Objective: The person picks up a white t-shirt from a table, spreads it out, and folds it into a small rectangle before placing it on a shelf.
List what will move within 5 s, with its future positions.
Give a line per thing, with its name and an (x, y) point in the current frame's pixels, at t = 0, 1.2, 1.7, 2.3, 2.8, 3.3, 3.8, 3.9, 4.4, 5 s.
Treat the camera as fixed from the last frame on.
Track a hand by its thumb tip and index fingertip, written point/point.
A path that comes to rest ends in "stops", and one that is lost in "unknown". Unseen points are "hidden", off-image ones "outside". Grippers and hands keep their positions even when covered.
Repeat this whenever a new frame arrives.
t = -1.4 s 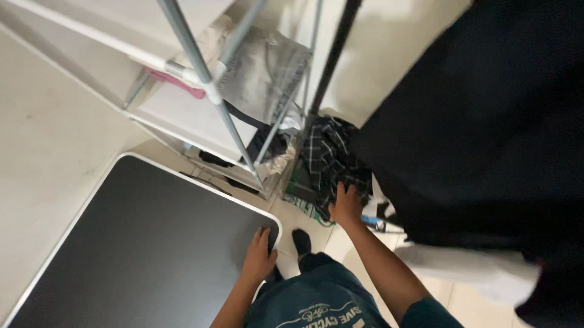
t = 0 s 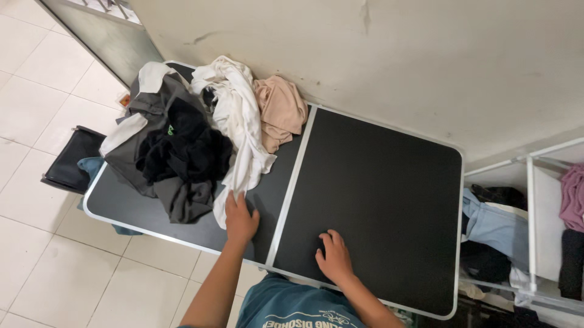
white t-shirt with blue print: (245, 164) (318, 210) (341, 179) (352, 184) (366, 180) (366, 186) (361, 187) (362, 189) (352, 193) (352, 196)
left hand: (256, 211)/(241, 191) (277, 206)/(270, 205) (251, 207)/(229, 203) (284, 202)/(283, 202) (329, 221)/(326, 214) (323, 193)/(323, 175) (335, 189)/(341, 180) (336, 198)/(339, 181) (292, 186)/(289, 174) (320, 194)/(322, 193)
right hand: (319, 250)/(323, 236) (368, 218)/(383, 205) (395, 199)/(409, 187) (382, 218)/(402, 205) (337, 193)/(334, 189) (344, 208)/(337, 197) (358, 190)/(366, 192) (347, 207)/(348, 192) (381, 178)/(371, 176) (359, 196)/(360, 185)

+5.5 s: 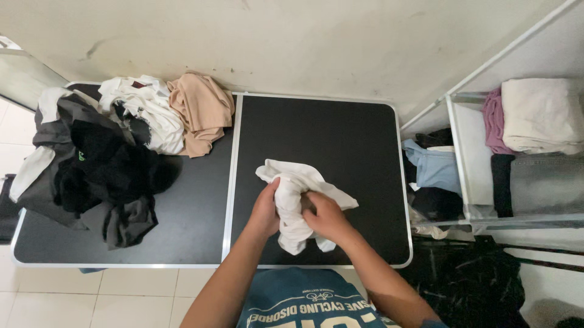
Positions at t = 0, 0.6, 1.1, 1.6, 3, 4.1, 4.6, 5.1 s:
white t-shirt with blue print: (297, 200) (292, 201) (308, 211) (303, 199) (311, 197) (297, 209) (296, 212) (298, 216)
left hand: (277, 178)/(295, 177) (288, 191)/(303, 193) (275, 185)/(261, 177) (288, 183)/(297, 182) (266, 189)/(264, 195) (236, 190)/(237, 192) (280, 217)/(289, 203) (263, 206)/(264, 196)
right hand: (302, 203)/(302, 196) (301, 210)/(306, 190) (339, 176)/(326, 176) (306, 206)/(326, 185) (365, 183)/(361, 182) (355, 211)/(353, 205) (306, 233)/(308, 222) (356, 202)/(354, 208)

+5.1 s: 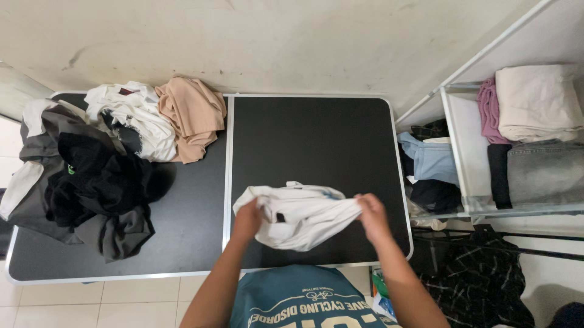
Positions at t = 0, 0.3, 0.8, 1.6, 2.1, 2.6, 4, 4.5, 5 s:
white t-shirt with blue print: (297, 215) (300, 213) (301, 207) (292, 207) (296, 179) (317, 186) (308, 208) (305, 210) (315, 207)
left hand: (262, 207)/(262, 197) (240, 193)/(246, 192) (244, 195)/(255, 202) (232, 205)/(233, 206) (236, 203)/(242, 199) (314, 241)/(321, 237) (221, 200)/(217, 197) (243, 222)/(245, 223) (272, 224)/(277, 205)
right hand: (355, 198)/(354, 205) (371, 195)/(378, 190) (322, 216)/(325, 204) (315, 209)/(319, 211) (361, 174)/(347, 166) (324, 218)/(321, 221) (406, 198)/(405, 188) (360, 220)/(361, 224) (291, 220)/(292, 214)

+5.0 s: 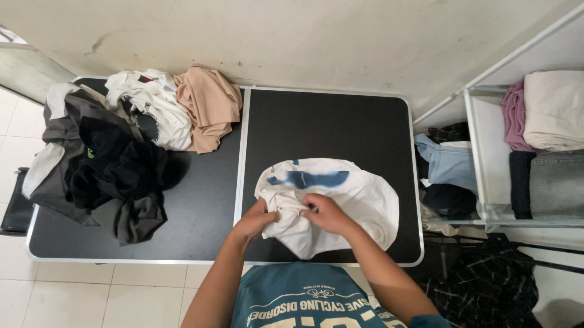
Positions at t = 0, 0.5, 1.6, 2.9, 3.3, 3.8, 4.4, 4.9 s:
white t-shirt with blue print: (324, 202) (324, 198) (321, 199) (315, 208) (313, 188) stops
left hand: (279, 216)/(286, 198) (276, 213)/(281, 186) (274, 208)/(279, 188) (265, 208)/(260, 220) (253, 187)/(251, 177) (259, 209)/(255, 214) (262, 200)/(273, 189) (265, 199)/(267, 188)
right hand: (299, 214)/(301, 208) (301, 199)/(301, 199) (306, 211)/(303, 211) (350, 195)/(367, 172) (361, 194)/(370, 190) (359, 222)/(366, 222) (293, 204)/(294, 205) (308, 187)/(310, 195)

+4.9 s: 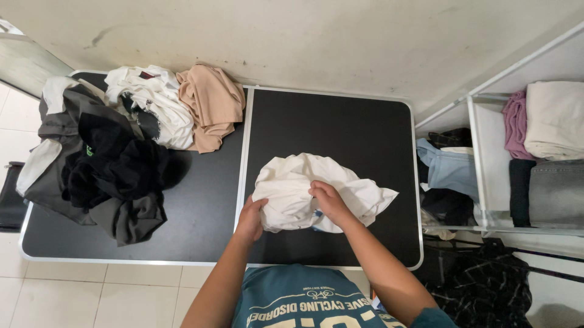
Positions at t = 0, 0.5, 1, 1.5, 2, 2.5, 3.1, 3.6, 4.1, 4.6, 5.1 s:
left hand: (266, 200)/(268, 189) (266, 197)/(268, 191) (261, 204)/(248, 199) (283, 198)/(281, 189) (287, 199)/(283, 188) (251, 177)/(256, 179) (252, 175)/(247, 165) (278, 220)/(267, 212) (234, 198)/(227, 191) (254, 216)/(252, 221) (267, 209)/(248, 198)
right hand: (310, 189)/(312, 196) (322, 175)/(323, 165) (322, 185)/(322, 180) (291, 189)/(293, 187) (305, 175)/(302, 184) (294, 197)/(296, 181) (324, 158)/(327, 155) (349, 215)/(365, 201) (400, 195)/(402, 188) (371, 206)/(369, 206) (372, 204)/(394, 198)

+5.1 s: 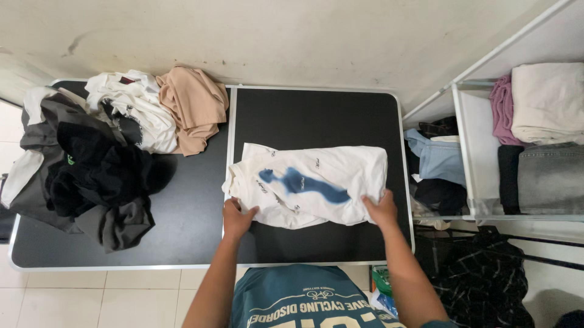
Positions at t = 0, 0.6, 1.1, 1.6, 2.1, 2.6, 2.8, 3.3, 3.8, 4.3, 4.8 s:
white t-shirt with blue print: (307, 186) (307, 191) (309, 190) (299, 203) (298, 203) (305, 207) (304, 212) (302, 216) (303, 215) (307, 215) (314, 228)
left hand: (259, 208)/(240, 199) (223, 183)/(214, 178) (241, 210)/(241, 206) (225, 233)/(201, 227) (230, 234)/(222, 233) (235, 239)/(242, 240) (251, 249)/(253, 235) (249, 253)/(252, 238) (241, 281)/(236, 265) (241, 246)/(235, 240) (225, 246)/(222, 248)
right hand: (364, 198)/(386, 190) (396, 178)/(392, 183) (392, 191)/(385, 189) (376, 207)/(381, 214) (385, 204)/(370, 205) (385, 214)/(396, 210) (297, 246)/(299, 246) (283, 243)/(284, 237) (286, 284)/(284, 282) (390, 236)/(411, 232) (407, 242)/(403, 247)

